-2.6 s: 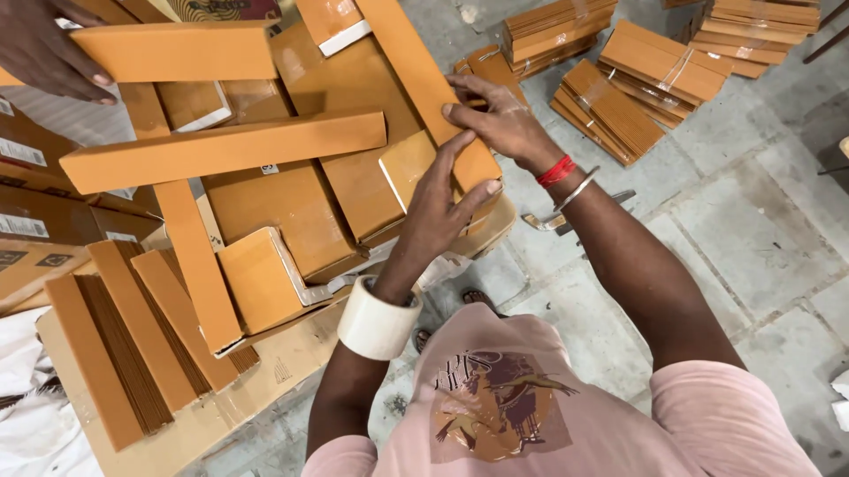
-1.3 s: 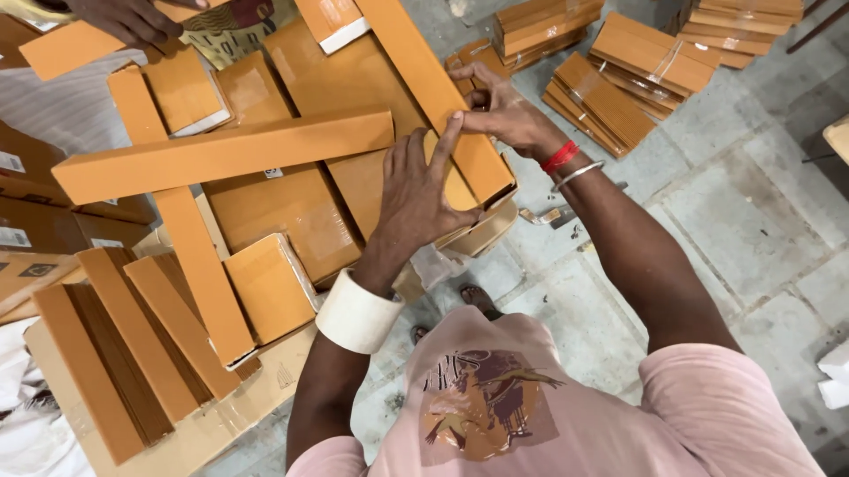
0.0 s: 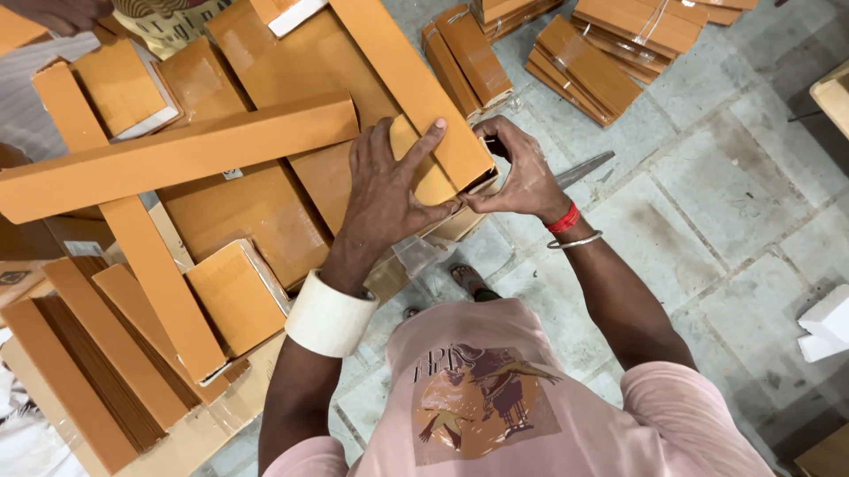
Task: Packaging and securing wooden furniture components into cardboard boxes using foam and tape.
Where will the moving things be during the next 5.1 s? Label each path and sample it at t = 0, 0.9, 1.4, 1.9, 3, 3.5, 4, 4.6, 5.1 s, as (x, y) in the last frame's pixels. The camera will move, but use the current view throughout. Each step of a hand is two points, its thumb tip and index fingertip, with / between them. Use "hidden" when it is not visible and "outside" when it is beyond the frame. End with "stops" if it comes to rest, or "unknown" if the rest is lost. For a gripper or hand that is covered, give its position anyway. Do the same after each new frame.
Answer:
orange cardboard edge protector strip: (405, 73) (387, 61) (386, 61) (374, 59) (356, 73) stops
orange cardboard edge protector strip: (179, 156) (179, 156) (179, 156) (179, 156) (179, 156) (182, 147) (331, 291) (318, 271) (318, 273)
left hand: (456, 212)/(442, 124) (452, 225)/(436, 142) (442, 232)/(429, 149) (439, 233)/(429, 148) (441, 226)/(399, 147) (262, 340)/(247, 345) (188, 300)/(125, 293) (173, 365)/(159, 344) (178, 368)/(159, 348)
right hand: (466, 196)/(474, 138) (460, 220)/(451, 162) (455, 225)/(448, 160) (452, 228)/(451, 133) (377, 80)/(377, 41) (293, 158)/(248, 90) (433, 268)/(408, 206) (356, 278)/(340, 241) (438, 223)/(450, 193)

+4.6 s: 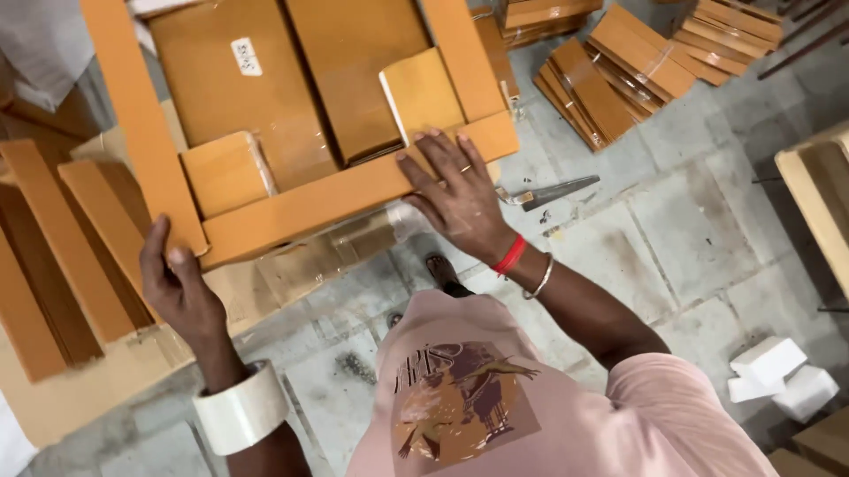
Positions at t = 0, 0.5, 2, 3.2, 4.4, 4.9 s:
orange cardboard edge protector strip: (358, 189) (361, 189) (417, 241) (113, 226) (101, 229) (117, 233)
left hand: (185, 245)/(170, 222) (182, 255)/(163, 231) (242, 284)/(232, 280) (155, 358)/(120, 340) (146, 327)/(128, 319) (151, 332)/(132, 322)
right hand: (402, 200)/(401, 155) (493, 166)/(515, 136) (561, 207)/(554, 185) (126, 273)/(137, 236) (121, 271)/(120, 229) (133, 273)/(128, 234)

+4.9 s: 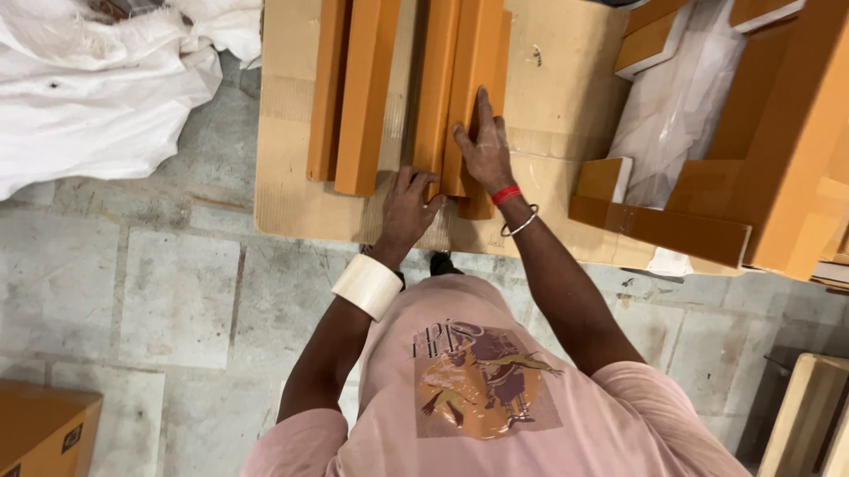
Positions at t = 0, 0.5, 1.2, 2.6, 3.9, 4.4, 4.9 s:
orange cardboard edge protector strip: (474, 80) outside outside (840, 326) outside outside outside
left hand: (443, 200)/(434, 179) (570, 214)/(564, 197) (805, 305)/(837, 257) outside outside outside outside
right hand: (455, 129)/(484, 89) (612, 131)/(667, 79) outside outside outside outside outside

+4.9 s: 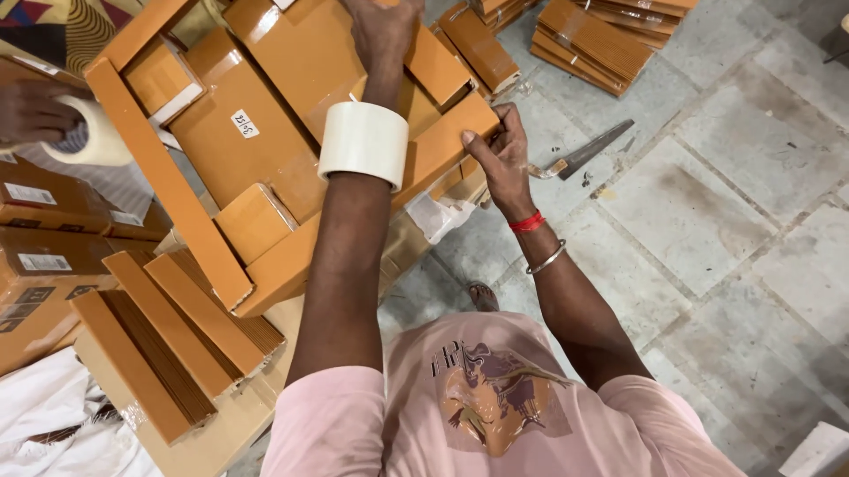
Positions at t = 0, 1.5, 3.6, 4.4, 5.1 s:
orange cardboard edge protector strip: (405, 29) (442, 69) hidden hidden hidden
orange cardboard edge protector strip: (395, 183) (306, 218) hidden hidden hidden
left hand: outside (262, 273)/(239, 243) (388, 426)/(388, 417) outside outside
right hand: (465, 131)/(481, 120) (473, 76)/(464, 64) (257, 341)/(226, 325) (328, 426)/(328, 410) outside

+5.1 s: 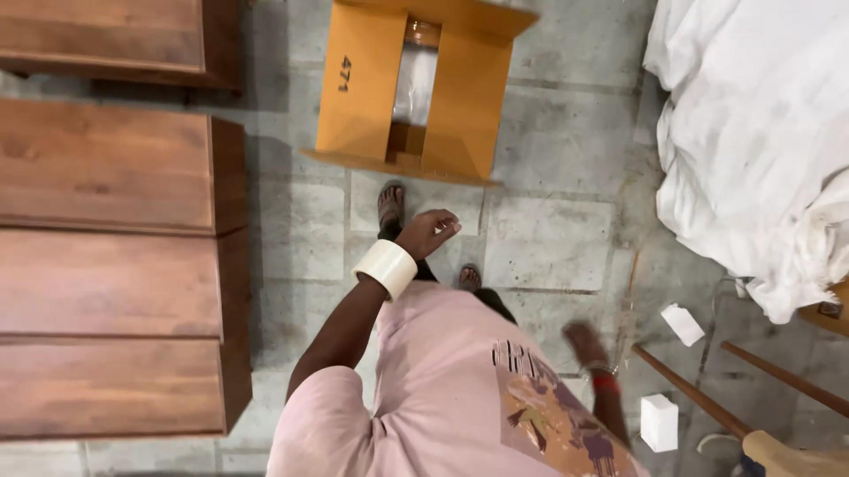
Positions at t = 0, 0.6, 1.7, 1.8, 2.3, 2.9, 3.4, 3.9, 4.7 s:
left hand: (459, 223)/(454, 218) (434, 168)/(426, 159) (423, 138)/(428, 113) (424, 137)/(429, 113) (459, 165)/(468, 153) (458, 256)/(459, 254) (493, 389)/(493, 386) outside outside
right hand: (566, 332)/(568, 324) (516, 309)/(519, 303) (494, 311)/(498, 306) (481, 326)/(484, 321) (410, 346)/(416, 345) (359, 417)/(361, 421) (328, 457)/(325, 453) outside outside

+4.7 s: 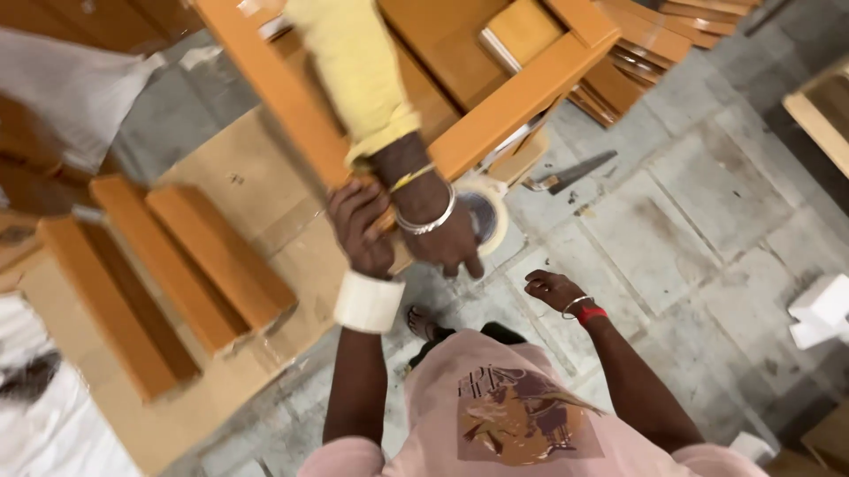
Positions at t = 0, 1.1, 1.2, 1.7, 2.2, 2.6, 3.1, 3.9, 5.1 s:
orange cardboard edge protector strip: (501, 119) (469, 136) (473, 132) (474, 131) (482, 129) (482, 121) (482, 123) (485, 133) (482, 138)
left hand: (368, 224)/(384, 198) (334, 233)/(345, 209) (334, 234)/(347, 206) (375, 219)/(333, 214) (341, 234)/(342, 202) (340, 237)/(339, 204) (342, 240)/(340, 206) (349, 242)/(350, 204) (345, 227)/(350, 196)
right hand: (529, 286)/(528, 278) (620, 56)/(585, 49) (626, 49)/(593, 48) (583, 88)/(564, 100) (572, 88)/(548, 90) (571, 83)/(548, 101) (575, 81)/(548, 85) (664, 19)/(649, 24) (582, 46)/(592, 28)

